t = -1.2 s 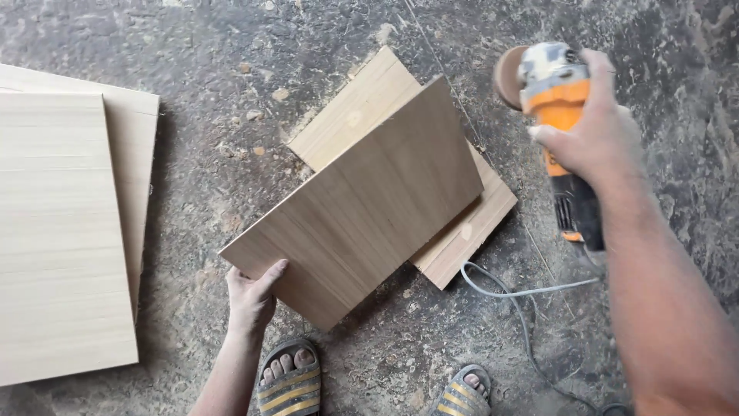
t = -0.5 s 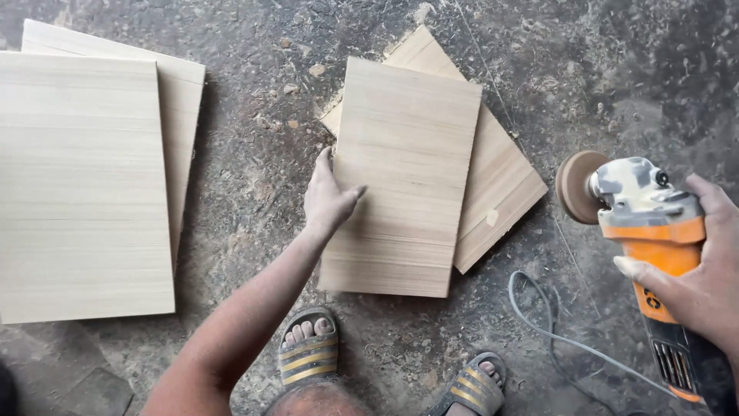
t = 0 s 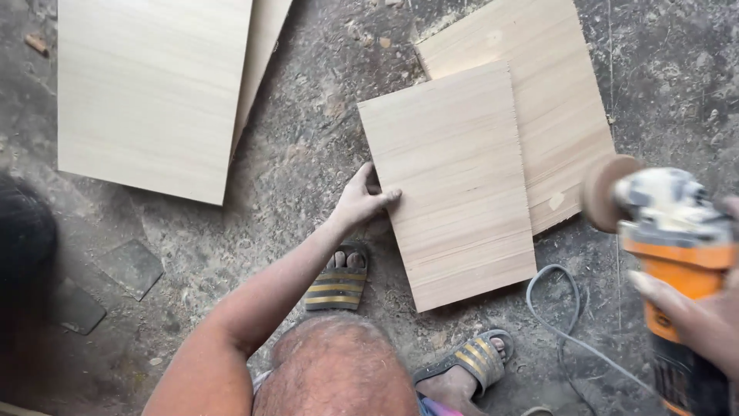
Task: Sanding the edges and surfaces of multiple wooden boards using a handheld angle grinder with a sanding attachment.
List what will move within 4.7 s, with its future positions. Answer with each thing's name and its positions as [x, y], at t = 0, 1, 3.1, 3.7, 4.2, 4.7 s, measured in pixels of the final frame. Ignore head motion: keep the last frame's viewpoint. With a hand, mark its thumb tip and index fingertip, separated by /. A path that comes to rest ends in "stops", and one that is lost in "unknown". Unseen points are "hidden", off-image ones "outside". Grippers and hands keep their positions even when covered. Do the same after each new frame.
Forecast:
orange angle grinder with sanding disc: [681, 272] [367, 155] hidden [392, 168] [499, 131] [644, 94]
small rectangular wooden board: [450, 187] [455, 170] [452, 163] [500, 140] [464, 166] [475, 164]
left hand: [401, 194]/[382, 166] [391, 204]/[380, 168] [411, 187]/[391, 149] [397, 201]/[391, 182] [393, 206]/[387, 178] [391, 210]/[385, 185]
right hand: [630, 274]/[698, 191] [373, 174]/[367, 96] [421, 156]/[416, 87] [403, 191]/[391, 122] [499, 152]/[512, 81] [634, 115]/[685, 41]

